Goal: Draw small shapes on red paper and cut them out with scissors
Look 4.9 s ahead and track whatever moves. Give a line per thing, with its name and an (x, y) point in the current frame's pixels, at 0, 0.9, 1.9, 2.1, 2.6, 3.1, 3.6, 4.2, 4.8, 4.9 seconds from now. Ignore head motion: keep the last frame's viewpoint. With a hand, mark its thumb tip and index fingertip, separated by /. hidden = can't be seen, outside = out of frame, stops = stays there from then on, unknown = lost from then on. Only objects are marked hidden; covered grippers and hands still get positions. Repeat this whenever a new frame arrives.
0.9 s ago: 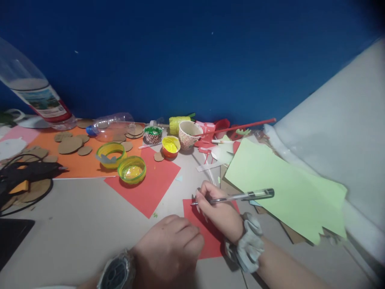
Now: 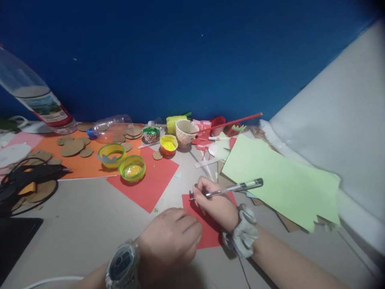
black and clear pen: (227, 190) (228, 190) (227, 187) (228, 189) (227, 189) (235, 188) (230, 190) (232, 187) stops
left hand: (197, 231)/(201, 232) (197, 232)/(199, 234) (197, 232)/(202, 232) (196, 232)/(200, 235) (196, 232)/(201, 235) (196, 233)/(202, 235) (197, 233)/(201, 238) stops

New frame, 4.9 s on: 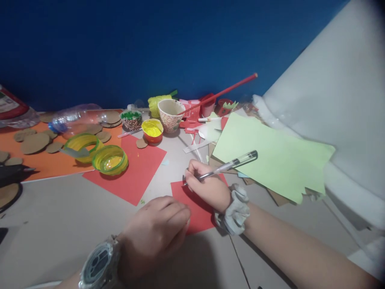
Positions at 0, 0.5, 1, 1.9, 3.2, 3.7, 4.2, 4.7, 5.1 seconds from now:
left hand: (186, 222)/(190, 226) (186, 220)/(191, 226) (186, 220)/(191, 225) (186, 221)/(190, 225) (186, 222)/(190, 225) (186, 223)/(192, 223) (181, 220)/(182, 225) (185, 223)/(184, 230) (185, 224)/(184, 234)

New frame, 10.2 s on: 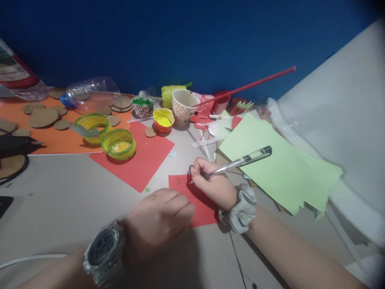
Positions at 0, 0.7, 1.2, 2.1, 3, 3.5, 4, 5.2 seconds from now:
black and clear pen: (231, 166) (232, 164) (229, 168) (234, 164) (226, 162) (224, 175) (230, 176) (226, 175)
right hand: (192, 171)/(200, 178) (193, 169)/(200, 176) (190, 171)/(198, 177) (194, 166)/(201, 174) (197, 160)/(200, 179) (185, 173)/(194, 183) (189, 173)/(197, 182) (189, 175)/(196, 182)

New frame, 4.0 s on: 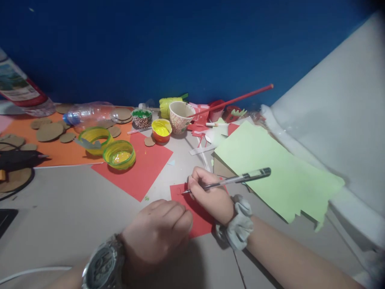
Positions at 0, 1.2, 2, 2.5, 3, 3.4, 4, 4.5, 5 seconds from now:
black and clear pen: (227, 182) (223, 182) (221, 181) (222, 182) (235, 178) (229, 171) (227, 170) (229, 170) (225, 171)
right hand: (188, 180)/(195, 189) (187, 182)/(195, 189) (184, 182)/(192, 188) (187, 182)/(194, 188) (196, 164)/(202, 171) (192, 176)/(200, 184) stops

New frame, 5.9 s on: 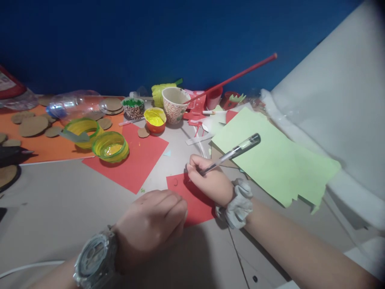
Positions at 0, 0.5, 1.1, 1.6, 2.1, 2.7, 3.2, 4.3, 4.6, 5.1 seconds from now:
black and clear pen: (225, 159) (227, 157) (223, 178) (220, 171) (221, 170) (221, 170) (224, 170) stops
left hand: (181, 213)/(181, 218) (181, 213)/(183, 217) (183, 216)/(186, 223) (184, 217)/(187, 220) (185, 217)/(187, 220) (184, 214)/(185, 220) (184, 216)/(185, 223) stops
right hand: (189, 166)/(197, 173) (189, 166)/(198, 174) (178, 174)/(187, 178) (179, 173)/(187, 180) (180, 172)/(188, 179) (179, 173)/(187, 180) (181, 172)/(189, 180) stops

